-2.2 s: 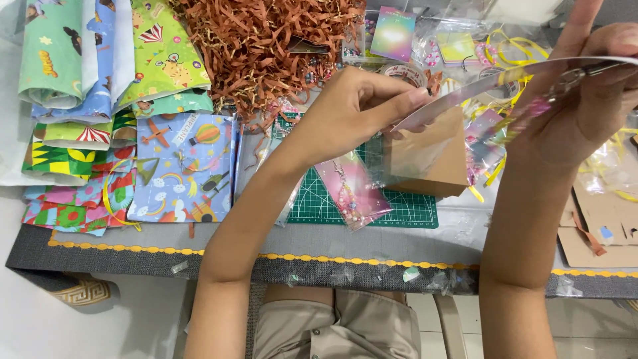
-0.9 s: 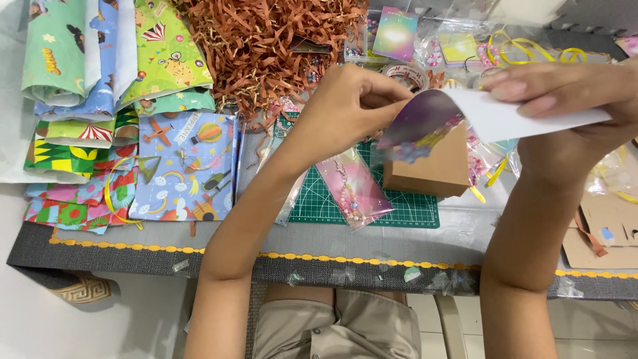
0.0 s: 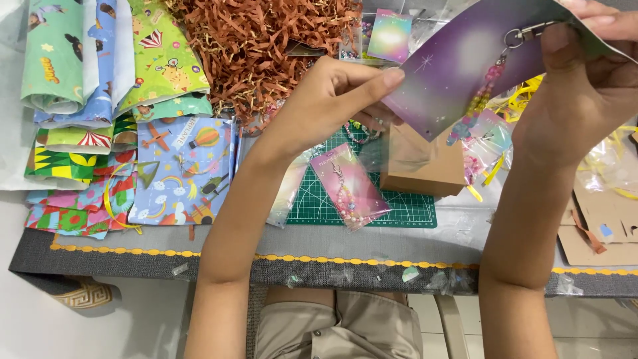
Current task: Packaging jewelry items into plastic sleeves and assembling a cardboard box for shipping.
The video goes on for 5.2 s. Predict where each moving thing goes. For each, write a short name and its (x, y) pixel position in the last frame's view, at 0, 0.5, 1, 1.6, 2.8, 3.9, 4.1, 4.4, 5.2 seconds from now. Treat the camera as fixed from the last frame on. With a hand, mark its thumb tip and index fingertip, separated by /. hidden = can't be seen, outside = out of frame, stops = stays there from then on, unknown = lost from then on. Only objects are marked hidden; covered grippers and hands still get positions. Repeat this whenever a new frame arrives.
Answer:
purple card with beaded keychain: (483, 58) (477, 59) (481, 56) (444, 80) (372, 61) (401, 87) (397, 94) (403, 101) (397, 97)
clear plastic sleeve: (409, 135) (393, 126) (397, 126) (388, 145) (362, 133) (380, 142) (381, 148) (401, 154) (397, 142)
left hand: (398, 78)/(393, 111) (388, 61)/(342, 107) (388, 64)/(352, 114) (401, 71)/(359, 113) (351, 32)/(352, 10) (389, 70)/(394, 48) (397, 88)/(402, 58) (399, 102)/(404, 58) (387, 73)/(389, 50)
right hand: (552, 28)/(587, 33) (537, 34)/(573, 37) (548, 23)/(580, 31) (478, 45)/(510, 42) (394, 87)/(444, 75) (413, 86)/(422, 87) (420, 63)/(432, 72) (395, 70)/(414, 73) (402, 96)/(409, 71)

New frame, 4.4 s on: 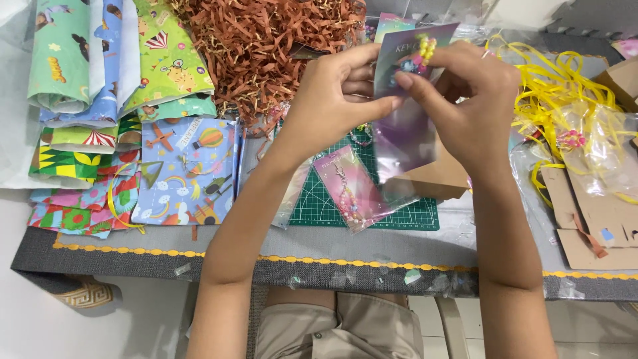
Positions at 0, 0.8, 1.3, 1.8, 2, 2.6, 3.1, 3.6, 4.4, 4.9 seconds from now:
purple card with beaded keychain: (407, 103) (401, 98) (402, 101) (401, 100) (401, 98) (377, 120) (383, 128) (414, 136) (395, 148) (404, 164)
clear plastic sleeve: (405, 155) (401, 143) (401, 139) (394, 118) (397, 110) (381, 112) (388, 118) (414, 126) (398, 138) (404, 156)
left hand: (403, 104)/(408, 60) (392, 74)/(394, 52) (389, 59)/(391, 47) (387, 56)/(390, 44) (383, 52)/(387, 39) (380, 48)/(403, 53) (388, 51)/(409, 56) (419, 105)/(432, 62) (407, 81)/(406, 79) (417, 126)/(418, 111)
right hand: (399, 72)/(417, 76) (405, 98)/(413, 73) (409, 89)/(454, 51) (456, 53)/(501, 37) (459, 58)/(463, 36) (446, 67)/(454, 65) (446, 57)/(453, 58) (460, 61)/(471, 64) (454, 81)/(460, 76) (429, 106)/(459, 74)

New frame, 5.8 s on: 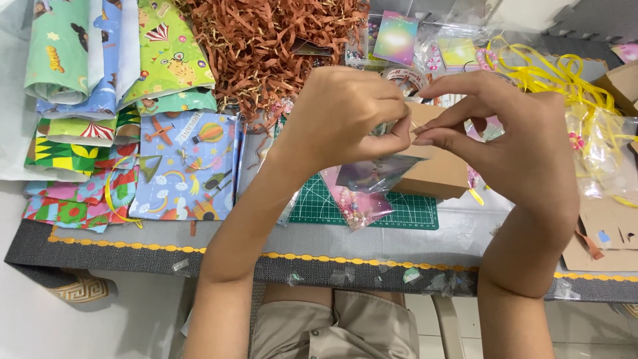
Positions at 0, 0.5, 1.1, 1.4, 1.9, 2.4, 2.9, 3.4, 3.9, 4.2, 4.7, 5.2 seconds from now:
purple card with beaded keychain: (379, 173) (404, 180) (420, 168) (451, 133) (402, 151) (399, 155) (396, 162) (391, 161) (394, 166) (392, 166) (378, 169) (382, 174)
clear plastic sleeve: (381, 168) (406, 174) (424, 160) (454, 127) (409, 145) (404, 150) (401, 157) (394, 157) (398, 163) (397, 161) (383, 165) (386, 170)
left hand: (403, 114)/(385, 127) (416, 139)/(415, 125) (404, 77)/(415, 86) (431, 127)/(435, 96) (409, 76)/(407, 97) (425, 86)/(421, 99) (421, 81)/(420, 93) (419, 86)/(425, 89) (431, 94)/(432, 99) (429, 94)/(433, 92) (427, 95)/(430, 101) (430, 99)/(434, 105)
right hand: (417, 128)/(428, 98) (448, 117)/(466, 95) (503, 79)/(512, 81) (501, 80)/(513, 80) (520, 102)/(496, 106) (466, 119)/(482, 115) (486, 102)/(498, 97) (490, 98)/(490, 82) (480, 84)/(463, 93) (494, 85)/(472, 94) (512, 77)/(484, 71) (463, 85)/(458, 89)

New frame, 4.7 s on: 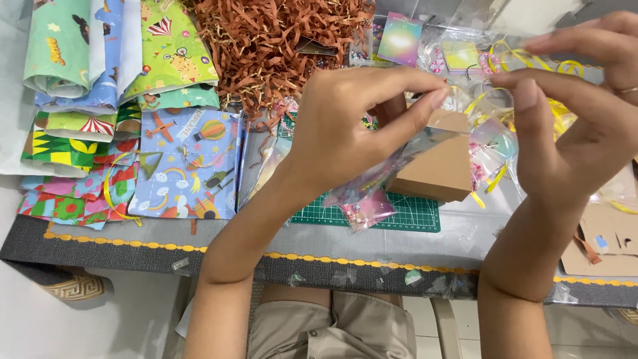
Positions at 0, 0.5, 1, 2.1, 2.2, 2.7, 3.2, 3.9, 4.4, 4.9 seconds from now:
purple card with beaded keychain: (387, 168) (390, 173) (374, 184) (417, 169) (419, 172) (415, 160) (416, 147) (385, 173) (358, 199) (355, 203)
clear plastic sleeve: (392, 164) (393, 169) (377, 181) (421, 163) (419, 172) (415, 162) (416, 147) (385, 175) (358, 199) (355, 203)
left hand: (439, 95)/(441, 100) (442, 98)/(445, 104) (444, 100)/(445, 103) (428, 127)/(451, 111) (425, 126)/(444, 133) (432, 134)/(427, 127) (440, 126)/(398, 91) (375, 139)/(373, 144) (342, 147)/(340, 140) (345, 138)/(342, 120)
right hand: (523, 79)/(494, 73) (472, 86)/(467, 90) (494, 96)/(477, 97) (498, 112)/(500, 102) (509, 125)/(496, 117) (482, 132)/(496, 123) (481, 112)/(491, 116) (406, 134)/(404, 131) (373, 158)/(364, 162) (424, 159)/(419, 105)

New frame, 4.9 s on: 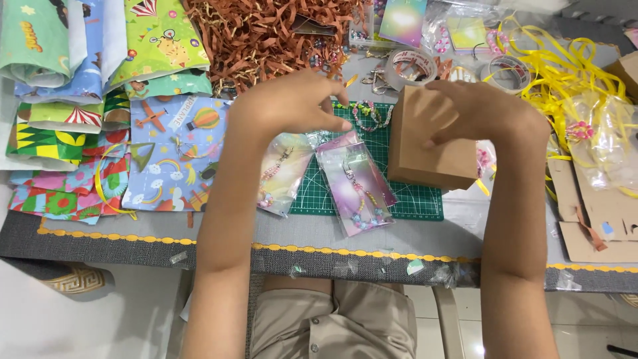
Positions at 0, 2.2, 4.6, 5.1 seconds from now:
right hand: (429, 147)/(424, 90) outside unknown

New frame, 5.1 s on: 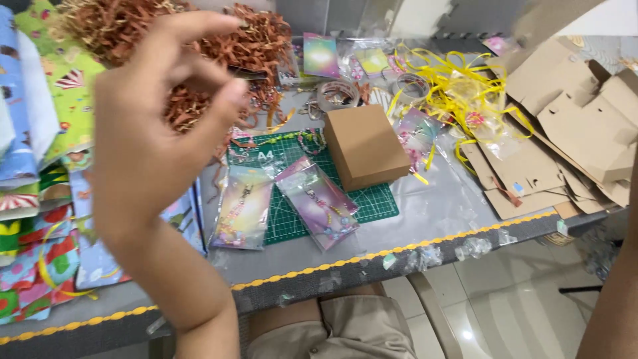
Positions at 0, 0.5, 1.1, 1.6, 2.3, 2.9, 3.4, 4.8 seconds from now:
unfolded cardboard box blank: hidden (352, 90) (334, 120) (296, 124) (302, 145) (277, 153) (286, 154) (323, 121)
left hand: (247, 79)/(238, 29) (313, 72)/(296, 52) (262, 88)/(243, 28) (185, 53)/(170, 35) (288, 256)/(241, 162) (248, 135)/(220, 154) (245, 123)/(215, 152) (313, 108)/(281, 128)

